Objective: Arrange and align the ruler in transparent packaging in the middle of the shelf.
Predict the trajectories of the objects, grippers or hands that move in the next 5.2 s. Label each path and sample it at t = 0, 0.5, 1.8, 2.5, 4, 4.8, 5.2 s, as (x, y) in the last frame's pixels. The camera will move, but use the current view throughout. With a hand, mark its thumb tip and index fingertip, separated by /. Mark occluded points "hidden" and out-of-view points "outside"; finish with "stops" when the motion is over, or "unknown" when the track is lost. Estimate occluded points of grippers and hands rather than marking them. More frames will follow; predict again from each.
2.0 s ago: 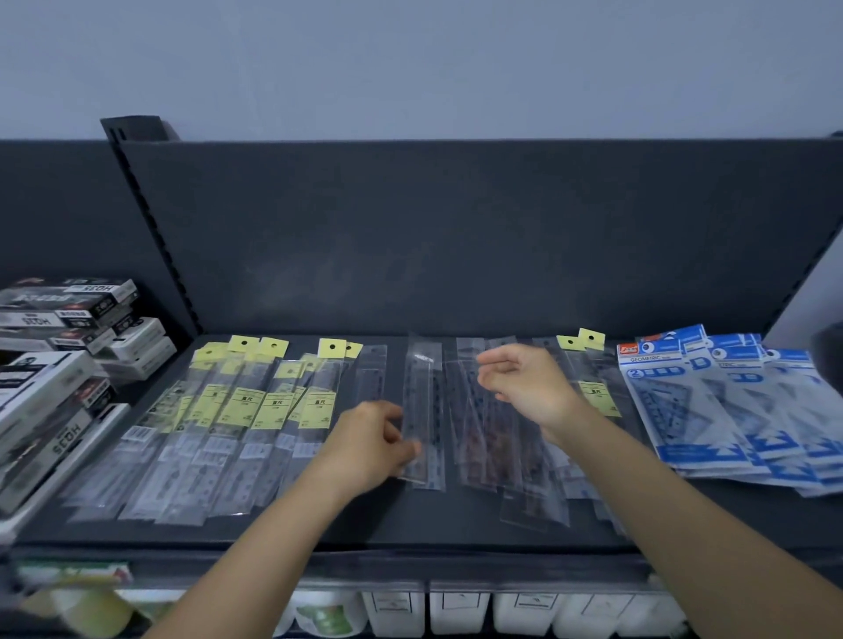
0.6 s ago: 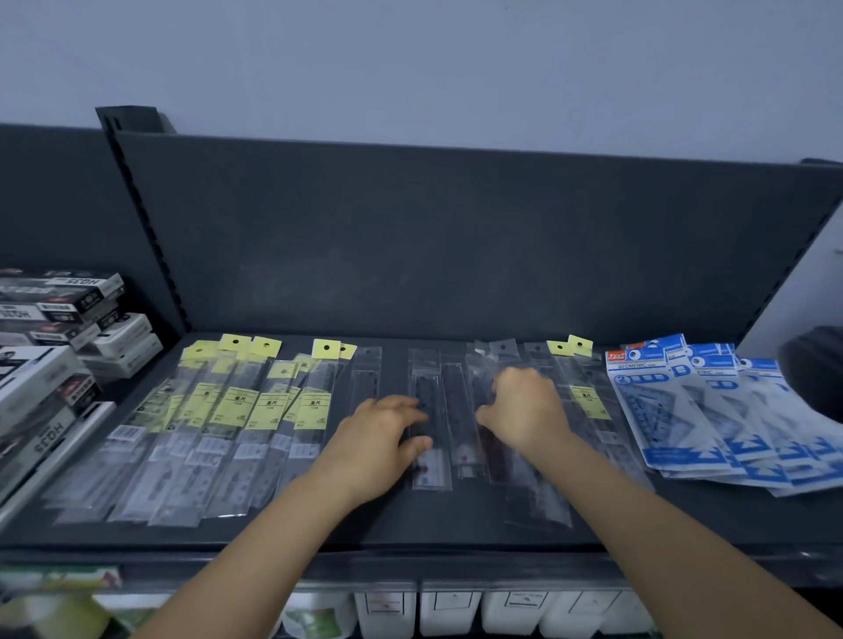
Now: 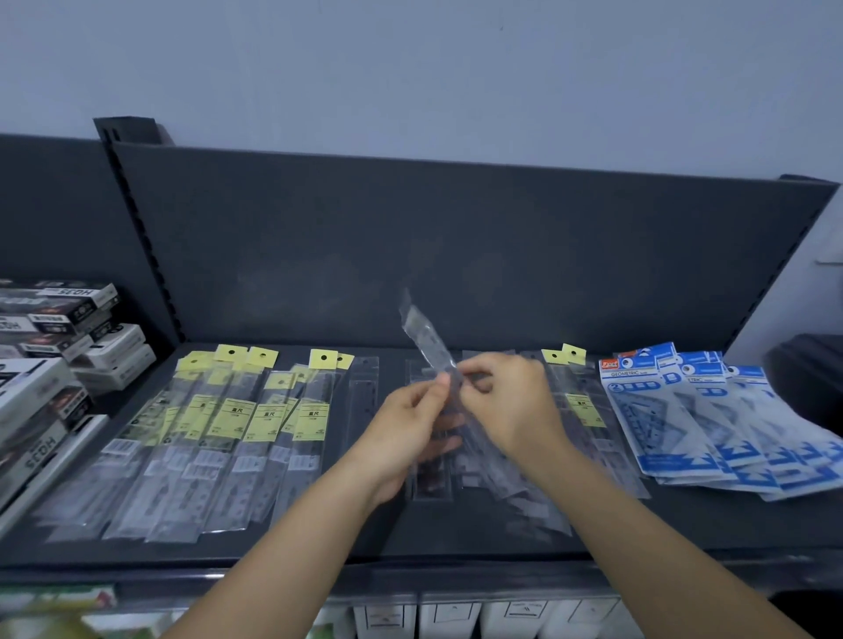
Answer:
clear ruler in transparent sleeve: (441, 362) (370, 356) (429, 435) stops
clear ruler in transparent sleeve: (454, 386) (407, 402) (481, 389) (430, 365) (362, 427) (358, 435) hidden
clear ruler in transparent sleeve: hidden hidden hidden hidden (465, 427) (392, 403) (371, 432)
left hand: (448, 376)/(475, 391) (396, 377)/(405, 377) (413, 410)/(390, 394) (412, 364)/(420, 364) (382, 422)/(385, 394) (342, 379)/(349, 364) (377, 449)/(368, 397)
right hand: (466, 383)/(452, 375) (395, 403)/(408, 372) (480, 378)/(486, 359) (430, 364)/(439, 349) (448, 430)/(471, 395) (404, 404)/(406, 383) (381, 431)/(382, 389)

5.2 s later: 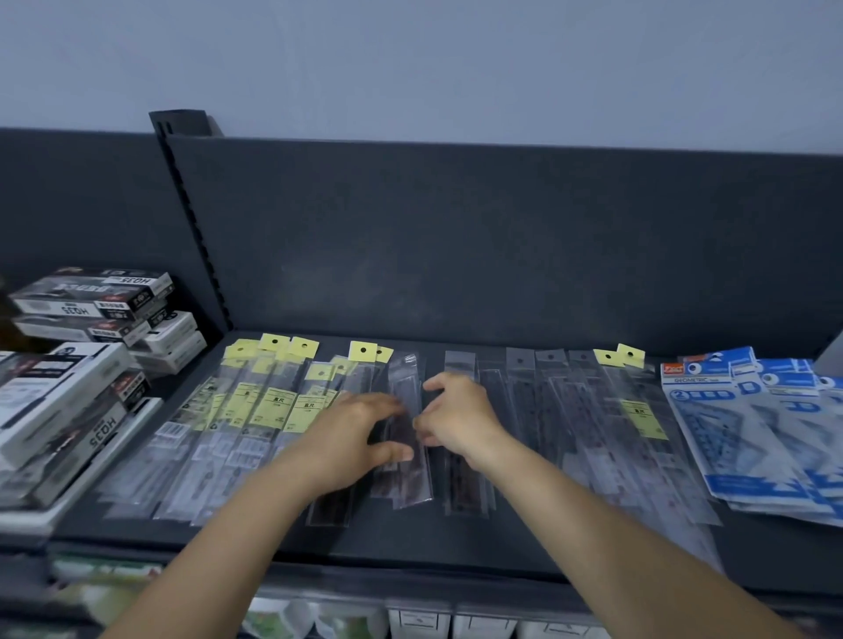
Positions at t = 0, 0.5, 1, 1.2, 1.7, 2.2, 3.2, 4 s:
clear ruler in transparent sleeve: hidden (512, 432) (514, 413) (523, 387) (463, 351) (414, 431) stops
clear ruler in transparent sleeve: hidden hidden hidden hidden hidden (554, 440) (571, 430) (554, 385)
left hand: (415, 448)/(407, 394) (419, 462)/(425, 404) (424, 460)/(424, 406) (428, 427)/(427, 387) (444, 369)/(459, 369) (404, 422)/(399, 415) (474, 421)/(473, 406) (520, 408)/(534, 391)
right hand: (419, 429)/(421, 386) (495, 407)/(508, 385) (502, 426)/(527, 423) (521, 402)/(532, 403) (450, 396)/(473, 380) (520, 392)/(521, 381) (555, 447)/(586, 410) (589, 410)/(583, 406)

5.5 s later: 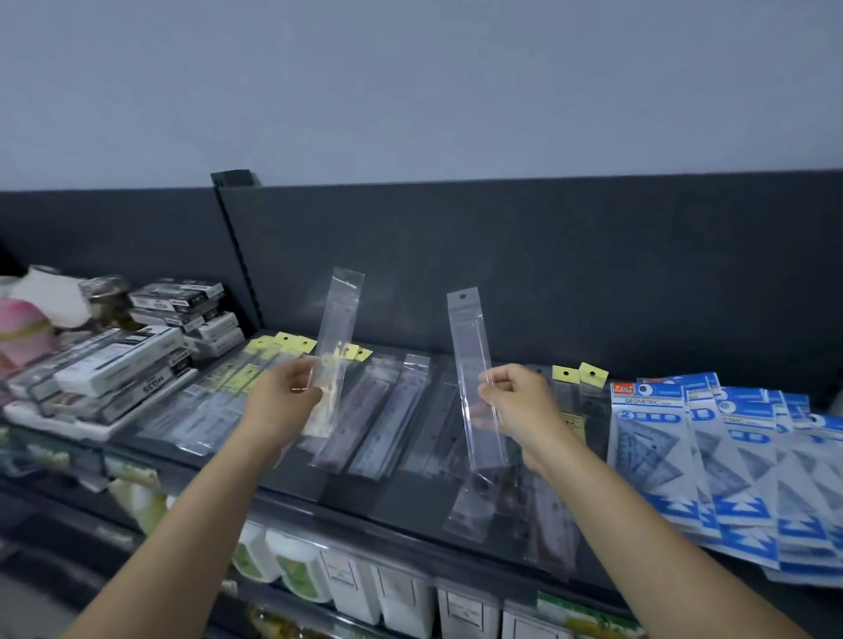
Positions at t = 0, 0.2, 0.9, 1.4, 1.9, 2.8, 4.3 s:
clear ruler in transparent sleeve: (332, 353) (333, 379) (355, 411) (342, 402) stops
clear ruler in transparent sleeve: (476, 379) (460, 381) (441, 388) (404, 409) (395, 403) (395, 416) (395, 416)
left hand: (319, 392)/(320, 368) (312, 408)/(320, 385) (352, 425)/(375, 399) (351, 434)/(362, 400) (350, 400)/(355, 378) (362, 408)/(371, 386) (532, 497)/(553, 445)
right hand: (481, 387)/(477, 381) (462, 387)/(457, 382) (434, 389)/(433, 386) (396, 401)/(390, 383) (383, 399)/(386, 373) (479, 410)/(488, 388) (547, 441)/(569, 423)

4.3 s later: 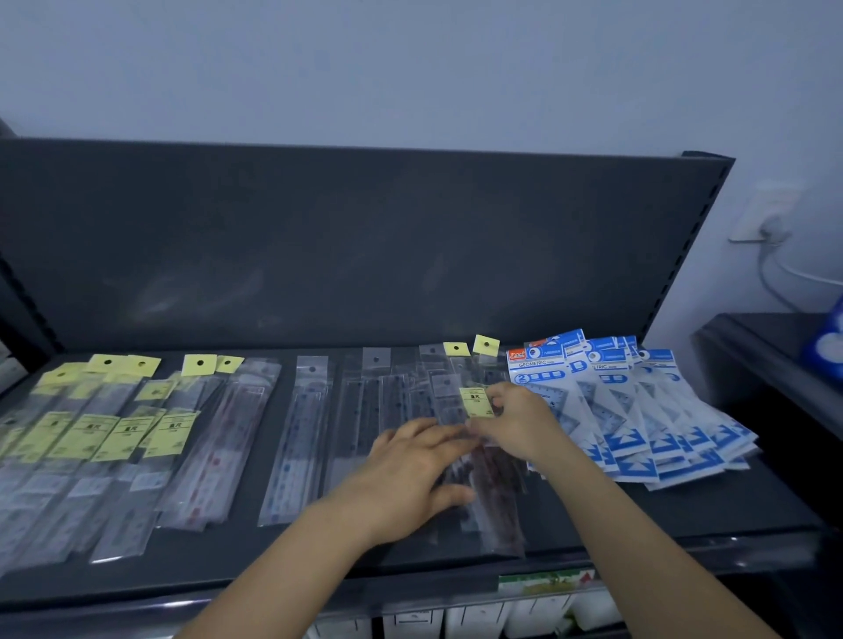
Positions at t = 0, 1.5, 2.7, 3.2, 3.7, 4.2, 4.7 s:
packaged ruler with yellow label: (478, 411) (501, 413) (431, 404) (404, 404) (399, 395) (402, 393) (414, 349)
packaged ruler with yellow label: (495, 389) (495, 389) (495, 389) (457, 406) (453, 408) (459, 400) (482, 352)
left hand: (475, 485)/(480, 426) (471, 450)/(456, 412) (427, 370)/(419, 394) (400, 369)/(397, 390) (395, 362)/(391, 384) (400, 361)/(398, 380) (405, 330)/(403, 351)
right hand: (467, 421)/(482, 397) (480, 428)/(502, 407) (452, 434)/(450, 384) (465, 341)/(474, 342) (453, 337)/(473, 349) (471, 324)/(470, 321) (501, 258)/(504, 256)

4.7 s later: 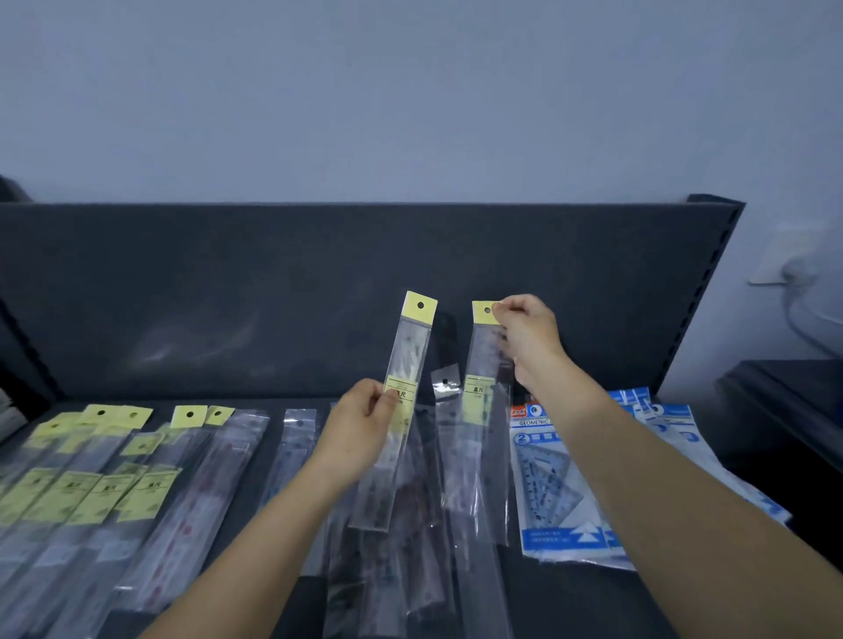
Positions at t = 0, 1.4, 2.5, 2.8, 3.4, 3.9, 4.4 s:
packaged ruler with yellow label: (395, 411) (301, 431) outside outside (29, 454) (65, 481) (67, 511)
packaged ruler with yellow label: (476, 408) (322, 446) outside outside (85, 465) (65, 522) (35, 521)
left hand: (390, 387)/(387, 410) (294, 412)/(311, 424) outside outside outside outside/(25, 414) outside/(30, 446)
right hand: (495, 308)/(498, 307) (368, 266)/(366, 265) outside outside (104, 447)/(147, 389) (80, 497)/(108, 446) (42, 507)/(62, 469)

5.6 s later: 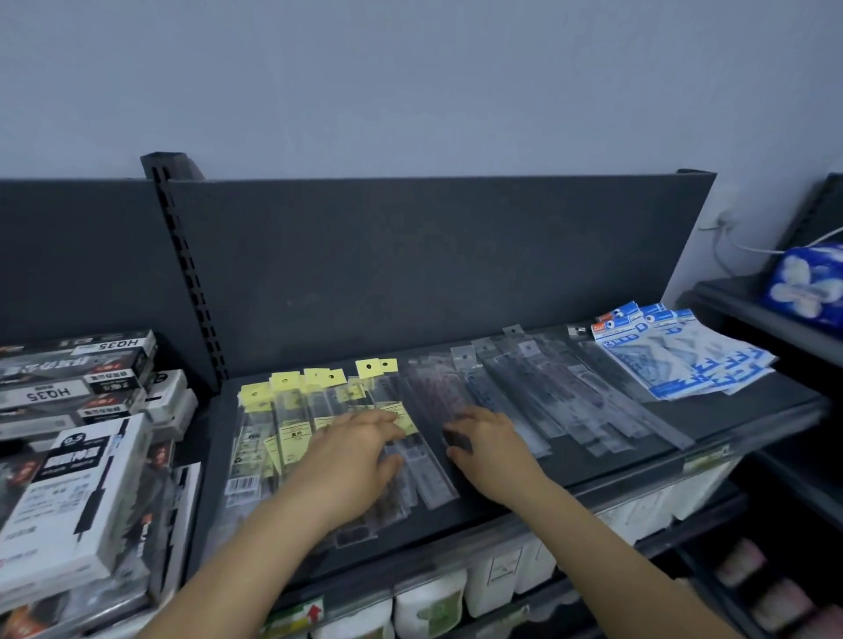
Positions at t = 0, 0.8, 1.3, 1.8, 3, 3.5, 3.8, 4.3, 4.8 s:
clear ruler in transparent sleeve: hidden (575, 388) (575, 388) (566, 378) (548, 332) (552, 341) (555, 343) (574, 325) (567, 317)
clear ruler in transparent sleeve: hidden hidden hidden hidden (610, 395) (598, 381) (595, 371) (610, 321) (601, 301)
left hand: (404, 447)/(411, 416) (582, 412)/(564, 385) (584, 404)/(553, 366) (568, 408)/(539, 378) (545, 328)/(546, 335) (549, 340)/(548, 351) (551, 342)/(550, 350) (571, 324)/(551, 301) (561, 319)/(561, 305)
right hand: (447, 442)/(443, 419) (610, 396)/(597, 370) (578, 400)/(573, 377) (572, 392)/(572, 375) (603, 398)/(576, 353) (597, 395)/(563, 337) (587, 370)/(567, 321) (597, 317)/(583, 314) (589, 292)/(569, 294)

